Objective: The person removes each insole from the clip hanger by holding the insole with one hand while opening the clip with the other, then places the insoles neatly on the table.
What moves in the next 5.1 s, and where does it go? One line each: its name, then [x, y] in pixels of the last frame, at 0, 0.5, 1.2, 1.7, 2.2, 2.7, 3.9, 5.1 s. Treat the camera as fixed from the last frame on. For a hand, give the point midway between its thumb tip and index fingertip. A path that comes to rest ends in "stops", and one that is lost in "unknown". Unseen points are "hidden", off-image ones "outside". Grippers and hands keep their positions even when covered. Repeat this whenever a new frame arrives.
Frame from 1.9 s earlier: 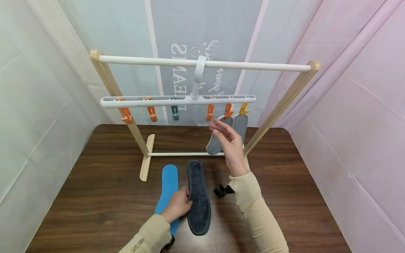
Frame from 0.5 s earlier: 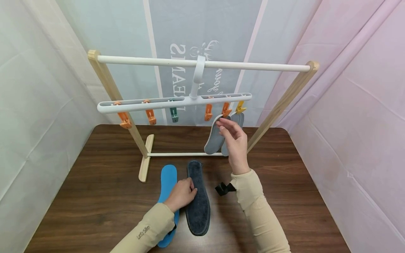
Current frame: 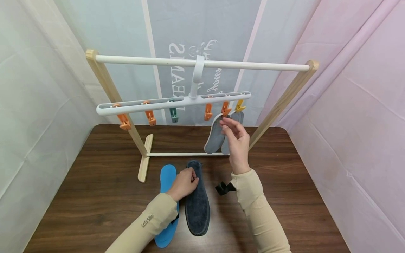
gray insole: [215, 135] [215, 135] [215, 135] [217, 133] [215, 139] [216, 144] [218, 151] [217, 167]
left hand: [199, 181] [201, 166] [209, 143] [213, 137] [211, 142] [211, 146] [213, 154] [213, 171]

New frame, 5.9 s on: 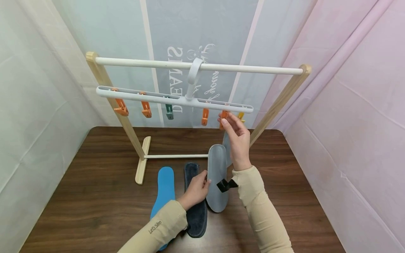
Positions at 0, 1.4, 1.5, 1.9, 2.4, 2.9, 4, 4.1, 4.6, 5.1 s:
gray insole: [217, 178] [220, 198] stops
left hand: [213, 183] [216, 196] [216, 196] [215, 193] [216, 197] [217, 186] [225, 155] [226, 154] stops
right hand: [227, 116] [229, 119] [229, 119] [230, 120] [230, 121] [232, 122] [250, 130] [253, 131] [255, 132] [255, 128]

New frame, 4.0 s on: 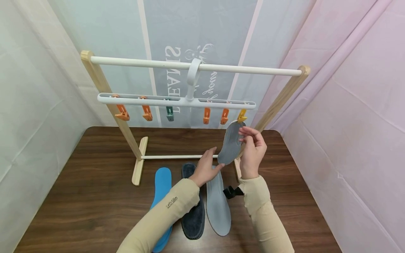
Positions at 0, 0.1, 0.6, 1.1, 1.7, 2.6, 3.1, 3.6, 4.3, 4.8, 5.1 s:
gray insole: [231, 143] [231, 143] [232, 144] [234, 148] [232, 153] [234, 159] [232, 165] [227, 172] [221, 185] [219, 197] [218, 197]
left hand: [223, 156] [224, 154] [227, 151] [226, 154] [226, 162] [227, 170] [227, 175] [221, 183] [216, 195] [214, 198] [213, 199]
right hand: [249, 131] [251, 132] [253, 132] [254, 129] [249, 119] [247, 121] [250, 118] [253, 117] [254, 119] stops

